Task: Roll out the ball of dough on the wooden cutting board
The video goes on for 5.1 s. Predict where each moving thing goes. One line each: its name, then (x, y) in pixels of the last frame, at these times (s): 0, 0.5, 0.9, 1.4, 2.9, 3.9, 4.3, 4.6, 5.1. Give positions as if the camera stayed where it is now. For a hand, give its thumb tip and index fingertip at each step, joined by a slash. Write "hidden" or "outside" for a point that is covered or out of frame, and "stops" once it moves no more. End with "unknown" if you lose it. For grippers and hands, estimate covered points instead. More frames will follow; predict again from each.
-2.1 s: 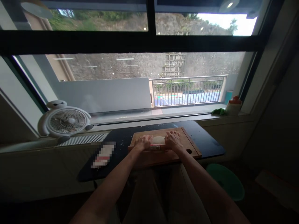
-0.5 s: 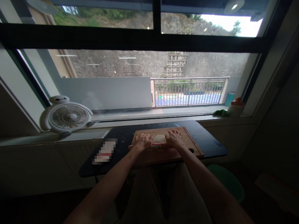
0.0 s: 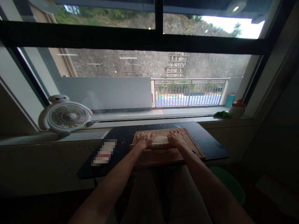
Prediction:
wooden rolling pin with red label: (158, 146) (158, 147) (158, 146) (158, 147) (158, 151) (161, 154) (159, 150) (158, 149) (158, 152)
left hand: (155, 135)/(153, 137) (155, 137)/(153, 139) (154, 136)/(152, 136) (155, 136)/(153, 136) (152, 154)/(150, 150) (153, 155)/(152, 151) (152, 140)/(152, 140) (153, 138)/(154, 137) (151, 140)/(151, 135)
right hand: (169, 134)/(170, 135) (169, 137)/(170, 138) (170, 135)/(170, 135) (170, 137)/(172, 132) (169, 139)/(168, 136) (171, 143)/(170, 141) (169, 151)/(167, 148) (170, 153)/(166, 152) (167, 163)/(164, 157)

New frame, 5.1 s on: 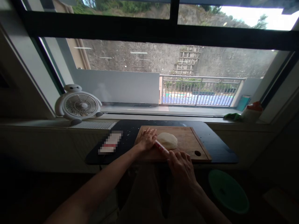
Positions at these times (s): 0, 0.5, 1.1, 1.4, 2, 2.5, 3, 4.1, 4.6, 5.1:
wooden rolling pin with red label: (162, 148) (161, 148) (162, 148) (167, 145) (166, 140) stops
left hand: (155, 135)/(156, 130) (156, 137)/(156, 132) (156, 137)/(156, 133) (165, 130)/(165, 130) (162, 129)/(162, 129) (158, 135)/(157, 133) (156, 132)/(155, 134) (161, 138)/(159, 131) (162, 138)/(161, 132) (162, 139)/(160, 135)
right hand: (170, 160)/(168, 154) (170, 159)/(168, 152) (172, 158)/(171, 152) (175, 150)/(175, 149) (176, 137)/(178, 140) (177, 134)/(178, 135) (177, 131)/(178, 134) (178, 137)/(177, 138) stops

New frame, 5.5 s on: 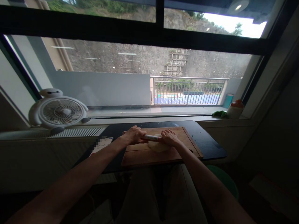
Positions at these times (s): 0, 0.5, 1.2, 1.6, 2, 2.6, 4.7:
wooden rolling pin with red label: (150, 138) (151, 136) (153, 135) (149, 139) (150, 139) (151, 141) (179, 150)
left hand: (147, 141)/(144, 137) (144, 136)/(145, 135) (147, 136)/(149, 134) (143, 139)/(147, 138) (143, 140)/(146, 137) (145, 140)/(149, 138) (172, 139)/(175, 135)
right hand: (162, 134)/(161, 135) (167, 135)/(166, 135) (171, 135)/(169, 135) (165, 134)/(164, 133) (164, 135)/(164, 133) (165, 138)/(163, 135) (191, 167)/(188, 156)

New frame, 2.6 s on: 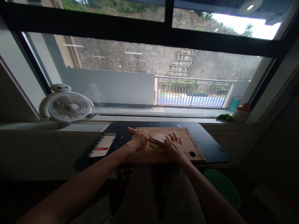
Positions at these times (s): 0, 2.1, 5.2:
wooden rolling pin with red label: (153, 140) (181, 150) (175, 151)
left hand: (147, 138)/(151, 137) (175, 139)/(178, 135) (170, 136)/(170, 136)
right hand: (167, 137)/(166, 135) (192, 168)/(190, 157) (186, 171)/(181, 156)

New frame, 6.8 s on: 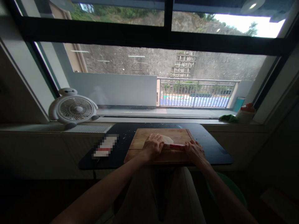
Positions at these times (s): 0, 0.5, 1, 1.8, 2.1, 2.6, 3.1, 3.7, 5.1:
wooden rolling pin with red label: (175, 147) (172, 141) (172, 141) (170, 144) (170, 140) (170, 141) (170, 141) (170, 145) (170, 139)
left hand: (163, 143)/(164, 138) (162, 134)/(161, 134) (163, 133)/(161, 134) (161, 143)/(161, 136) (162, 134)/(159, 136) (162, 133)/(159, 136) (163, 135)/(159, 138) (162, 141)/(161, 140) (159, 134)/(159, 131)
right hand: (187, 143)/(187, 145) (180, 136)/(180, 140) (180, 136)/(181, 139) (180, 143)/(180, 137) (177, 137)/(177, 137) (175, 140)/(177, 138) (176, 138)/(177, 140) (177, 142)/(178, 138) (174, 135)/(174, 134)

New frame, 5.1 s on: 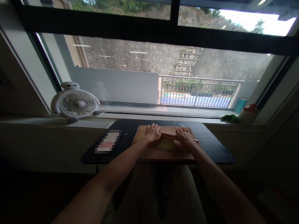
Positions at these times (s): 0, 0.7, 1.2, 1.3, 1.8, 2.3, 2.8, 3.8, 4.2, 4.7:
wooden rolling pin with red label: (172, 136) (163, 137) (164, 135) (163, 138) (163, 137) (164, 135) (165, 133) stops
left hand: (162, 131)/(161, 129) (152, 131)/(148, 136) (156, 131)/(153, 134) (155, 134)/(153, 136) (156, 134)/(155, 135) (158, 135)/(157, 132) (159, 132)/(158, 129) (159, 131)/(160, 127) (158, 134)/(159, 128) (157, 136)/(159, 130)
right hand: (177, 133)/(176, 132) (175, 139)/(176, 136) (172, 134)/(172, 133) (172, 136)/(172, 133) (170, 137)/(169, 132) (171, 136)/(170, 133) (172, 134)/(172, 133) unknown

